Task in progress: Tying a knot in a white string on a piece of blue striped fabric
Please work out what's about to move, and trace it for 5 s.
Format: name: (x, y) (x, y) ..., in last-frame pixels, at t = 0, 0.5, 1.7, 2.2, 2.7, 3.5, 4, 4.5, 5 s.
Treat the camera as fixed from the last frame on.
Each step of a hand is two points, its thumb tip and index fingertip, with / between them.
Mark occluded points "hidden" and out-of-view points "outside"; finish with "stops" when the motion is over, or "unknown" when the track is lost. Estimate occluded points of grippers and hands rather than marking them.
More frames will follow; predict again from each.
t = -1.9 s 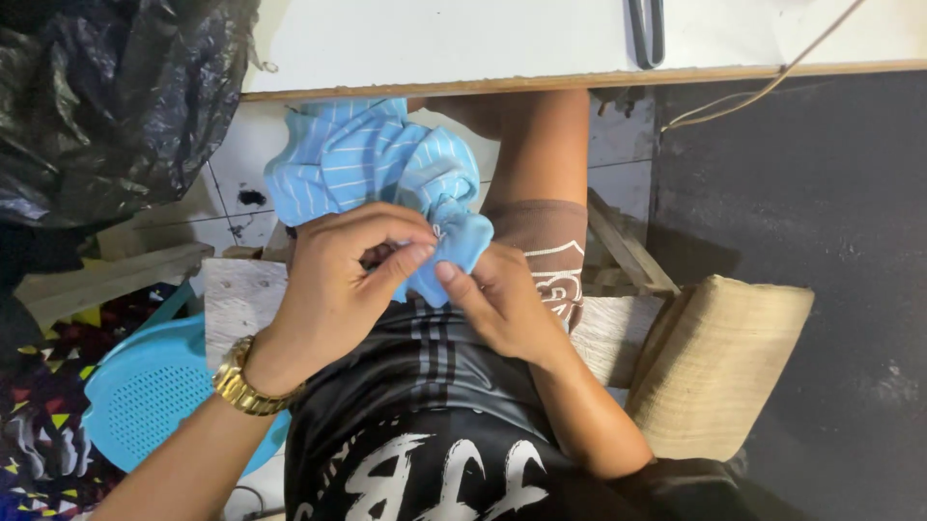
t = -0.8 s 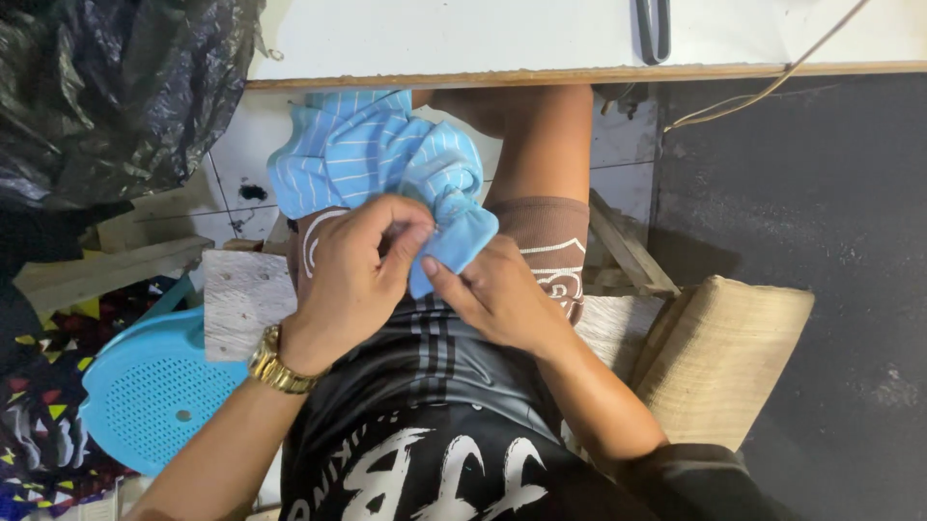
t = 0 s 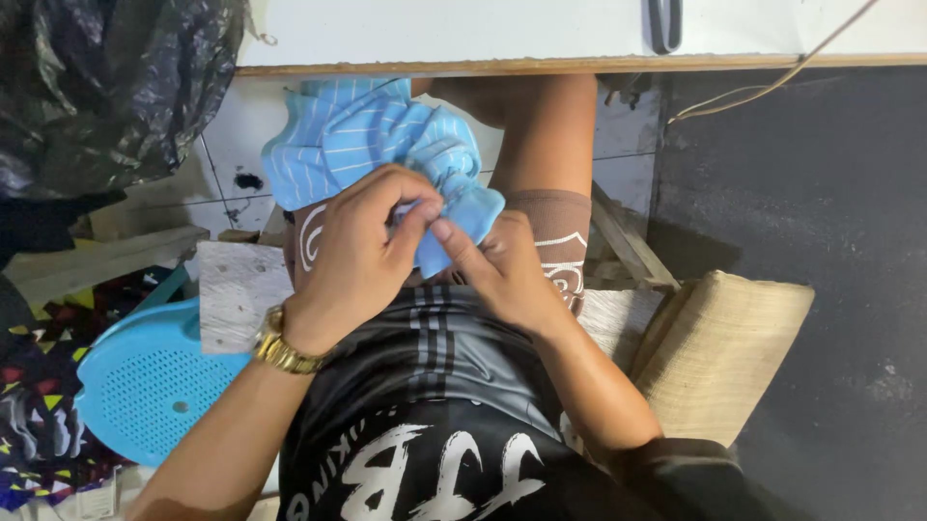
left hand: (435, 200)/(437, 205) (450, 234)/(464, 215) (432, 251)/(436, 252) (449, 220)/(460, 215) (437, 191)/(442, 195) (431, 182)/(436, 189) (458, 272)/(444, 217) (402, 257)/(411, 184) (445, 208)/(439, 198)
right hand: (432, 227)/(451, 270) (443, 266)/(454, 294) (468, 241)/(492, 276) (450, 238)/(475, 275) (430, 245)/(456, 284) (422, 241)/(464, 271) (441, 241)/(442, 224) (426, 249)/(427, 246) (437, 221)/(432, 263)

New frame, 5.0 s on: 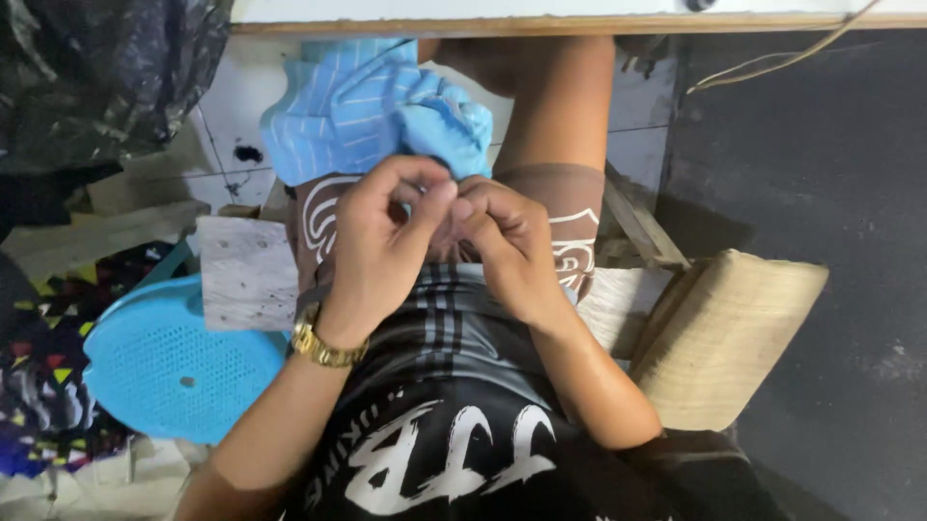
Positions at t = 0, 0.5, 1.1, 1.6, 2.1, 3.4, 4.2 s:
blue striped fabric with white string: (382, 119) (401, 135) (347, 178) (507, 114) (375, 174) (402, 164) (385, 155)
left hand: (453, 186)/(446, 175) (389, 173)/(387, 162) (358, 281)/(338, 279) (470, 330)/(491, 252) (364, 265)/(346, 209) (378, 241)/(395, 213) (407, 250)/(426, 203)
right hand: (444, 200)/(439, 243) (460, 199)/(459, 218) (397, 203)/(418, 230) (490, 328)/(480, 290) (385, 287)/(383, 282) (439, 232)/(453, 247) (434, 195)/(432, 214)

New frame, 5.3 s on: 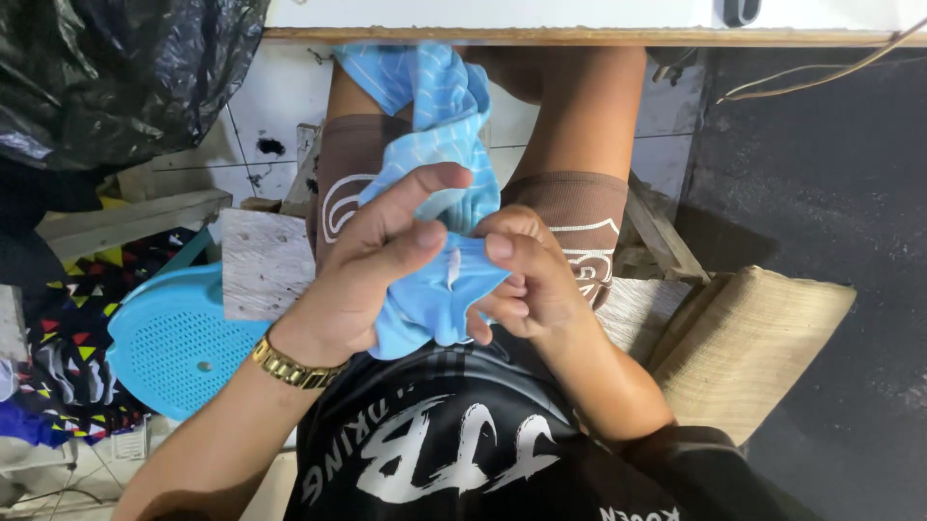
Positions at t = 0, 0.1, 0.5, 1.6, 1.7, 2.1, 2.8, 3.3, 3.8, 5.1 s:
blue striped fabric with white string: (440, 156) (445, 143) (441, 206) (427, 189) (434, 182) (450, 196) (439, 143) (455, 114) (486, 151) (468, 148)
left hand: (439, 232)/(472, 184) (459, 229)/(467, 179) (469, 268)/(498, 192) (473, 333)/(472, 340) (474, 306)/(472, 318) (439, 236)/(452, 213) (473, 218)/(477, 226) (489, 214)/(505, 162) (473, 167)/(469, 154) (482, 211)/(493, 185)
right hand: (488, 245)/(522, 275) (475, 239)/(522, 282) (492, 313)/(476, 345) (539, 291)/(543, 307) (529, 350)/(514, 282) (597, 227)/(592, 249) (504, 202)/(504, 202) (456, 220)/(470, 232) (489, 228)/(486, 235) (485, 216)/(469, 263)

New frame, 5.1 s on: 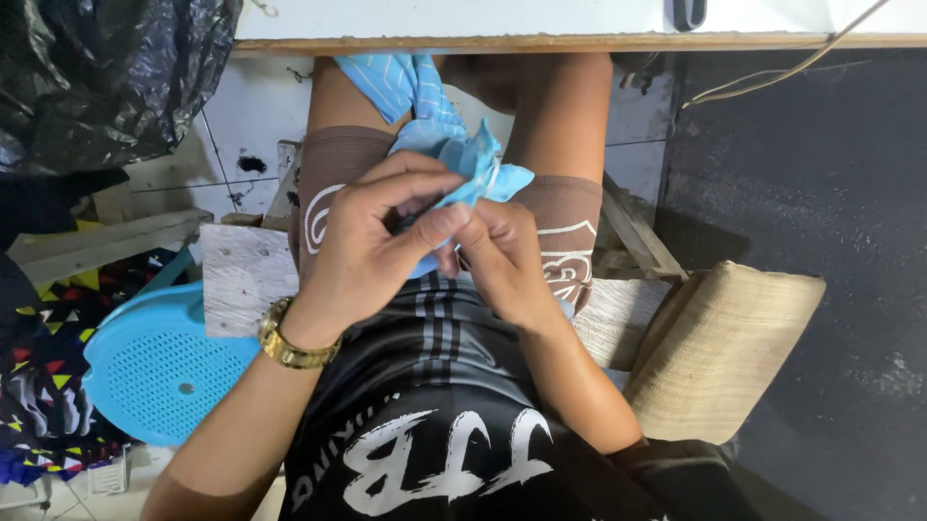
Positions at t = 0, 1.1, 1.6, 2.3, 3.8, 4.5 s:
blue striped fabric with white string: (442, 151) (470, 152) (442, 150) (120, 104) (369, 186) (372, 149)
left hand: (458, 210)/(468, 185) (485, 205)/(484, 197) (428, 163)/(437, 185) (132, 323)/(85, 278) (432, 141)/(435, 165) (452, 196)/(450, 199)
right hand: (461, 213)/(448, 262) (494, 208)/(467, 255) (443, 187)/(453, 257) (27, 409)/(59, 346) (443, 210)/(470, 249) (506, 197)/(483, 246)

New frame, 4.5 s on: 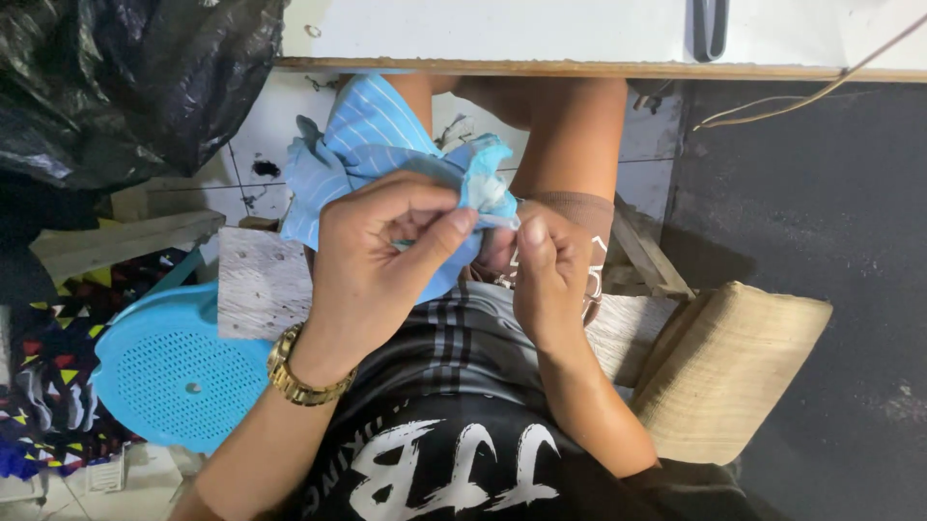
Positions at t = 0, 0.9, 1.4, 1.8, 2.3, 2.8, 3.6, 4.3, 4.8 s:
blue striped fabric with white string: (398, 168) (407, 167) (390, 175) (429, 195) (409, 172) (420, 171) (414, 154) (409, 163) (404, 158)
left hand: (473, 215)/(470, 218) (444, 213)/(435, 200) (409, 208)/(417, 215) (431, 222)/(437, 218) (453, 229)/(448, 210) (433, 173)/(435, 184) (468, 194)/(458, 194) (467, 214)/(461, 211) (408, 186)/(390, 177)
right hand: (525, 219)/(499, 263) (472, 239)/(446, 287) (426, 260)/(467, 293) (467, 262)/(488, 310) (467, 223)/(455, 282) (449, 243)/(457, 304) (482, 230)/(453, 269) (475, 219)/(469, 265) (457, 258)/(448, 275)

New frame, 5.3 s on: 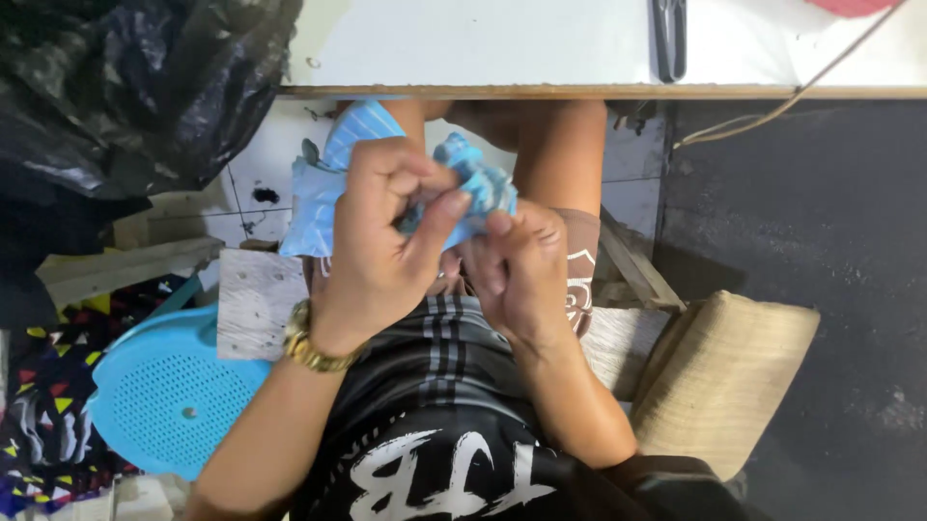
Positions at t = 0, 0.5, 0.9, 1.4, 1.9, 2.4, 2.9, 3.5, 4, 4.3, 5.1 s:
blue striped fabric with white string: (420, 177) (487, 160) (431, 148) (425, 152) (416, 156) (414, 160) (435, 165) (393, 155) (410, 156) (417, 162) (410, 168)
left hand: (460, 198)/(422, 177) (507, 197)/(475, 158) (469, 204)/(446, 177) (434, 202)/(420, 179) (435, 207)/(421, 196) (442, 212)/(439, 205) (442, 193)/(434, 187) (461, 191)/(449, 183) (493, 216)/(484, 203) (471, 207)/(473, 208) (511, 230)/(507, 213)
right hand: (498, 217)/(504, 279) (518, 238)/(513, 290) (484, 222)/(503, 272) (461, 231)/(478, 268) (438, 239)/(438, 255) (476, 222)/(470, 219) (496, 227)/(494, 229) (476, 224)/(494, 271) (513, 226)/(505, 257) (495, 243)/(488, 270) (523, 231)/(550, 229)

